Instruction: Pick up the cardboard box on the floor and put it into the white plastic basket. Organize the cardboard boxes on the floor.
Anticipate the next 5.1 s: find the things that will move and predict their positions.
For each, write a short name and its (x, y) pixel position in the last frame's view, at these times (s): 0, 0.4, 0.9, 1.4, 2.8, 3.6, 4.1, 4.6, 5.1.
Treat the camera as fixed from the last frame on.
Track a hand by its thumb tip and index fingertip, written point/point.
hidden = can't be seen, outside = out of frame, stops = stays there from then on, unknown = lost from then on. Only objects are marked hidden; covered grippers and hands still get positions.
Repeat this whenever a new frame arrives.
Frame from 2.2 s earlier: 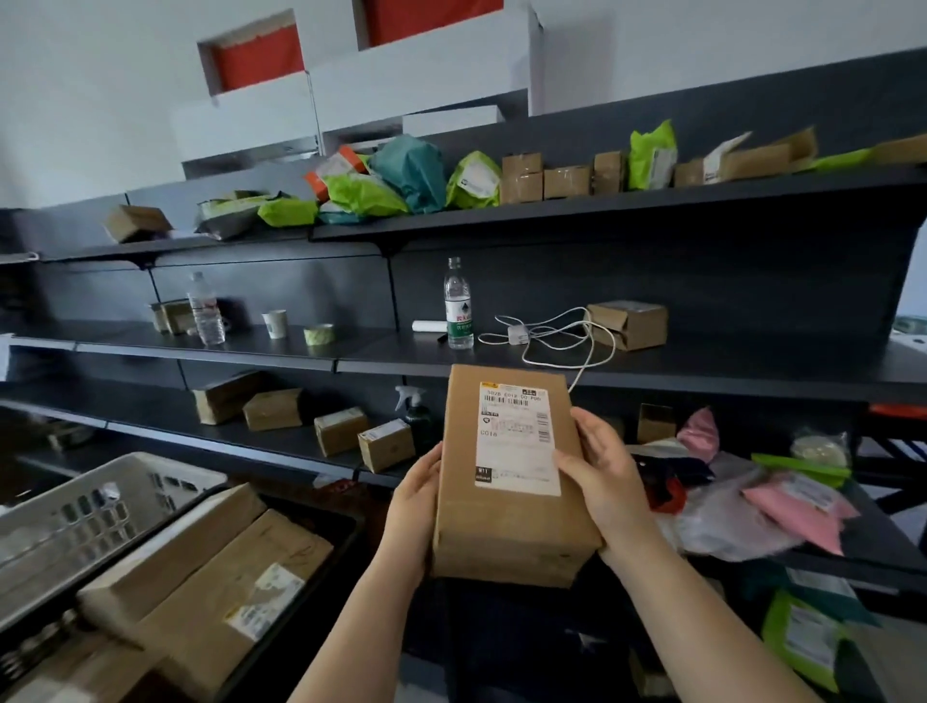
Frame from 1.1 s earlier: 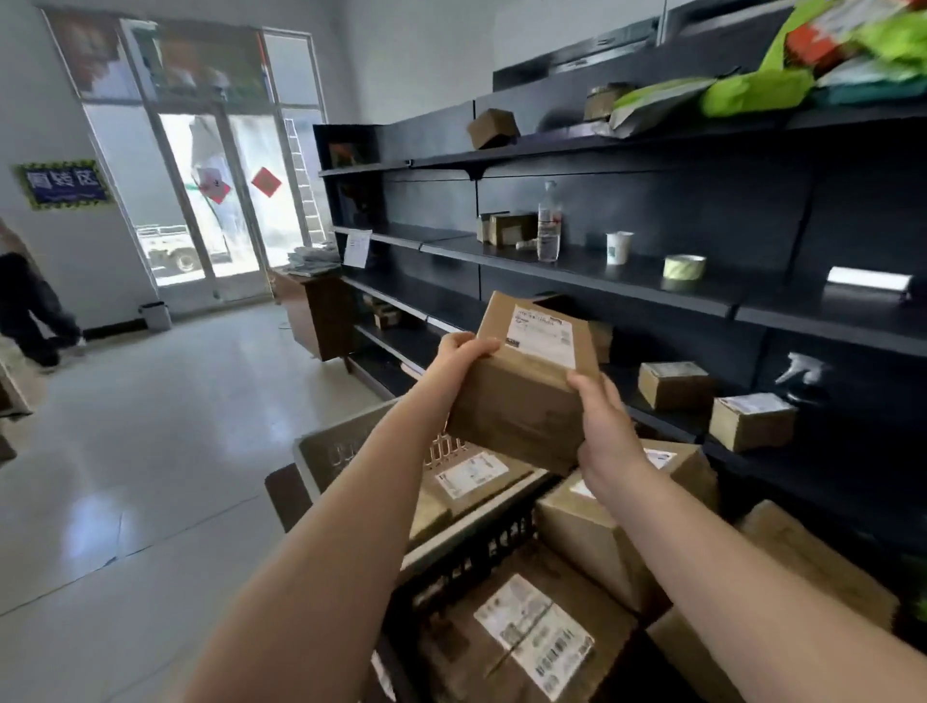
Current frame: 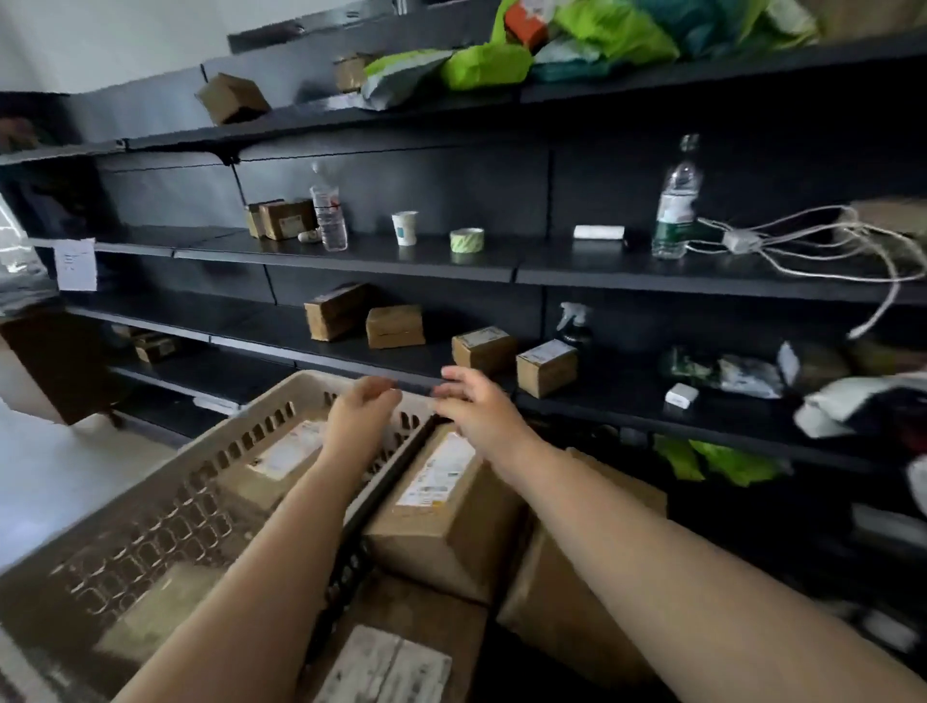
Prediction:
flat cardboard box with white label and yellowish tape: hidden (725, 697) (725, 697) (713, 698) (807, 384) (290, 444) (307, 441) (320, 481) (386, 505)
left hand: (395, 385)/(396, 376) (895, 523)/(857, 486) outside/(749, 689) outside (723, 415)/(646, 393) (294, 511)/(275, 515) (275, 461)/(272, 484) (300, 510)/(297, 509) (562, 434)/(548, 414)
right hand: (431, 400)/(434, 371) outside outside outside/(758, 699) (830, 388)/(840, 358) (330, 406)/(357, 374) (325, 368)/(356, 349) (337, 460)/(348, 435) (577, 416)/(573, 385)

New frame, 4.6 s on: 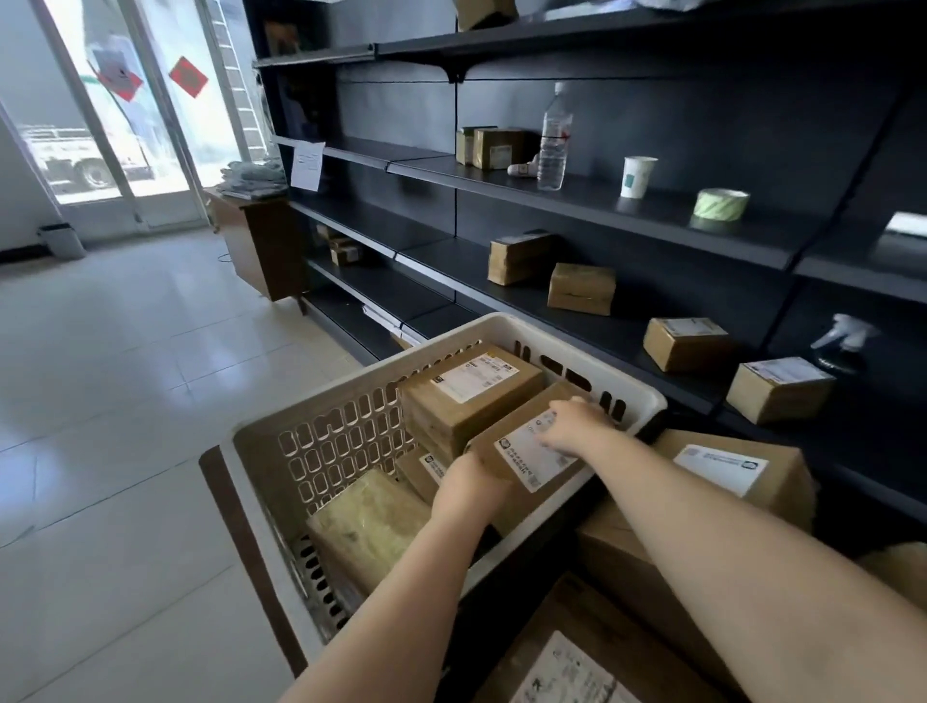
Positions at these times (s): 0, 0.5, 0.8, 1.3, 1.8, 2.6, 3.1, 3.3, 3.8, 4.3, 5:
flat cardboard box with white label and yellowish tape: (533, 449) (711, 554) hidden hidden hidden hidden hidden hidden hidden hidden hidden
left hand: (509, 474)/(500, 469) outside outside outside outside outside outside outside outside outside outside
right hand: (543, 429)/(553, 403) outside unknown

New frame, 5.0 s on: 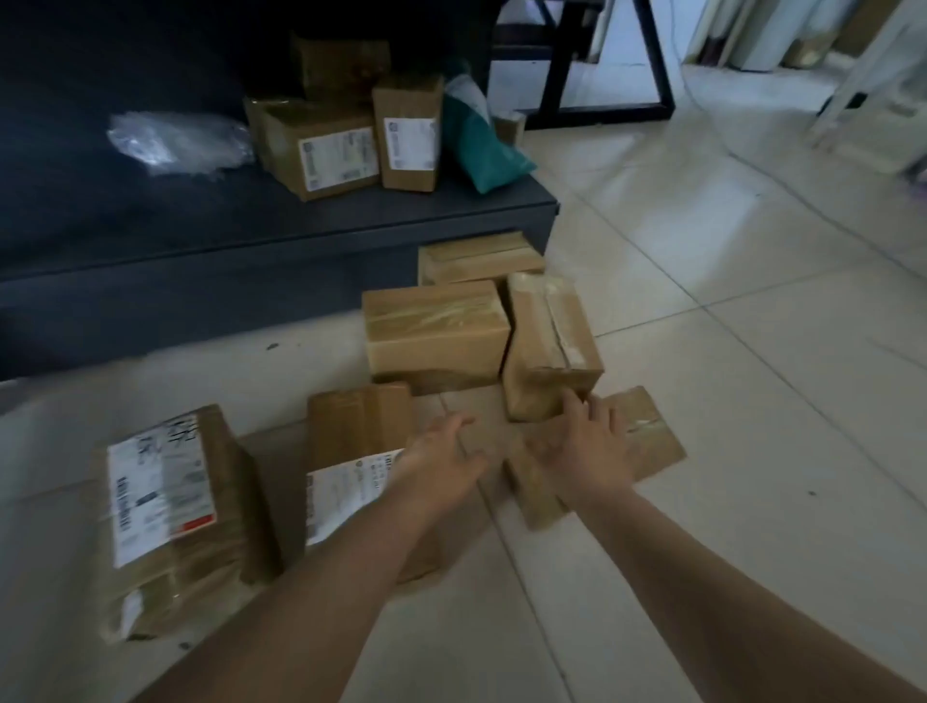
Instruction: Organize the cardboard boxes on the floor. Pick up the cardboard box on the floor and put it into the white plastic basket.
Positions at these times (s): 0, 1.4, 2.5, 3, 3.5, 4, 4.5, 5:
long creased cardboard box with red-cornered label: (362, 471) (362, 471) (315, 599) (252, 548) hidden hidden hidden hidden
smooth cardboard box with yellow-cornered label: (597, 452) (508, 527) (358, 483) (340, 362) hidden hidden hidden hidden
left hand: (489, 447)/(476, 409) (453, 449)/(434, 440) (281, 419)/(302, 452) (84, 158)/(221, 230) unknown
right hand: (525, 432)/(566, 389) (534, 489)/(563, 426) (414, 434)/(395, 452) (442, 153)/(314, 240) unknown

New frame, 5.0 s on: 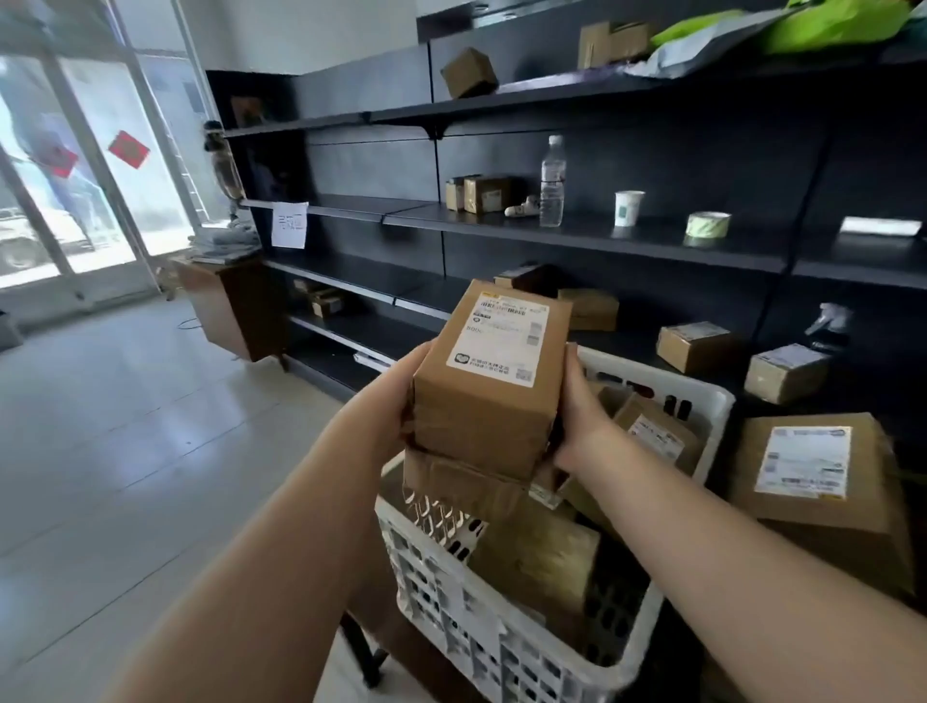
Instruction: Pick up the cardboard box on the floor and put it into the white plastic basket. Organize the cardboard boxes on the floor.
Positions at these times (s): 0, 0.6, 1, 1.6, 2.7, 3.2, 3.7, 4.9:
long creased cardboard box with red-cornered label: (463, 486) (485, 523) (447, 511) (474, 454) stops
smooth cardboard box with yellow-cornered label: (494, 374) (501, 416) (462, 415) (508, 395) hidden hidden hidden hidden
left hand: (459, 347)/(465, 377) (463, 387)/(468, 425) (443, 364)/(452, 387) (495, 348)/(496, 370) unknown
right hand: (571, 332)/(496, 364) (555, 379)/(506, 402) (515, 358)/(508, 394) (534, 373)/(523, 389) unknown

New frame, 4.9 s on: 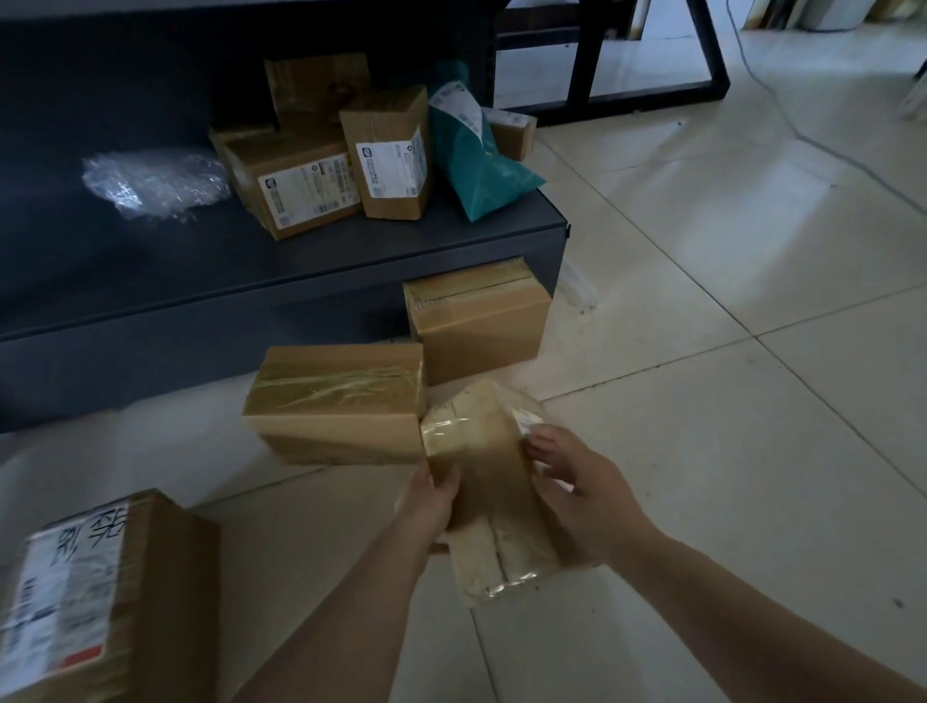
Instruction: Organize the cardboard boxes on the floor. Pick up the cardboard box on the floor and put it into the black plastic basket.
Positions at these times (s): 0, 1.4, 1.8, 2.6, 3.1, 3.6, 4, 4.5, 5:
cardboard box with shiny taped seam and white label: (495, 490) (466, 481) (466, 481) hidden hidden hidden hidden hidden hidden
labelled cardboard box marked 5-1: (339, 403) (290, 445) (288, 440) hidden hidden hidden hidden hidden hidden
left hand: (458, 461)/(447, 453) (288, 454)/(275, 464) (249, 440)/(244, 436) unknown
right hand: (533, 467)/(525, 424) (295, 499)/(298, 480) (341, 422)/(314, 407) unknown

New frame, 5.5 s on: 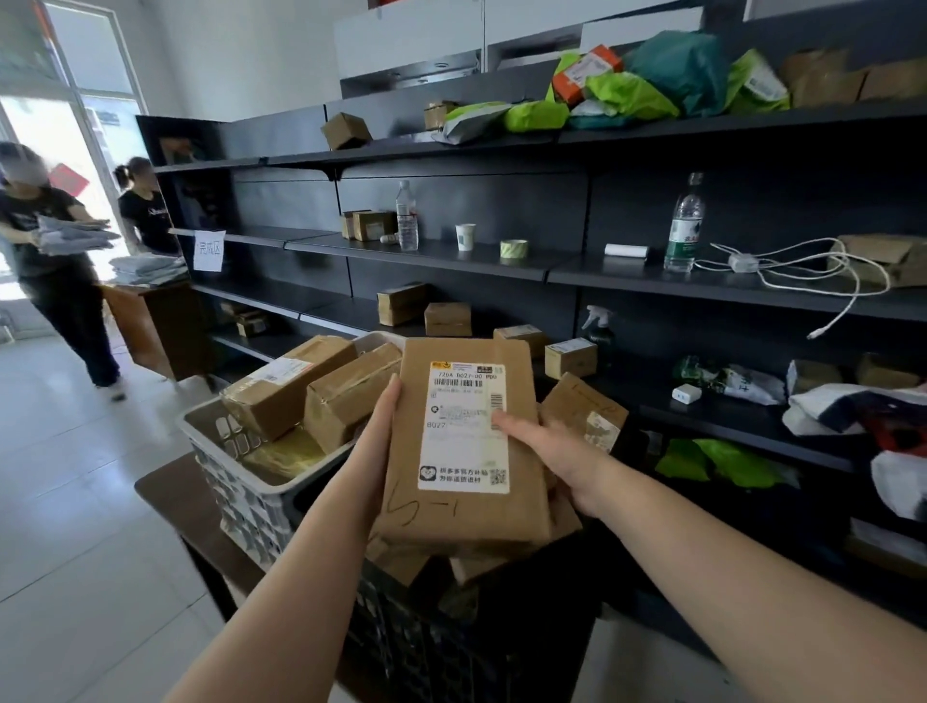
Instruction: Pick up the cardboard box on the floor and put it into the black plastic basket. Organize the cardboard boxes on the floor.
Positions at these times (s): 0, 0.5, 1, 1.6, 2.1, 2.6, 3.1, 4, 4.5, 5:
labelled cardboard box marked 5-1: (463, 442) (500, 407) (435, 462) (478, 485) (523, 478) hidden hidden hidden hidden hidden
left hand: (404, 381)/(434, 411) (454, 366)/(460, 389) (398, 423)/(410, 441) (431, 437)/(398, 424) (645, 405)/(631, 357) outside outside outside outside outside
right hand: (489, 408)/(493, 412) (504, 367)/(521, 373) (441, 440)/(473, 382) (478, 477)/(515, 381) (630, 444)/(637, 406) outside outside outside outside outside

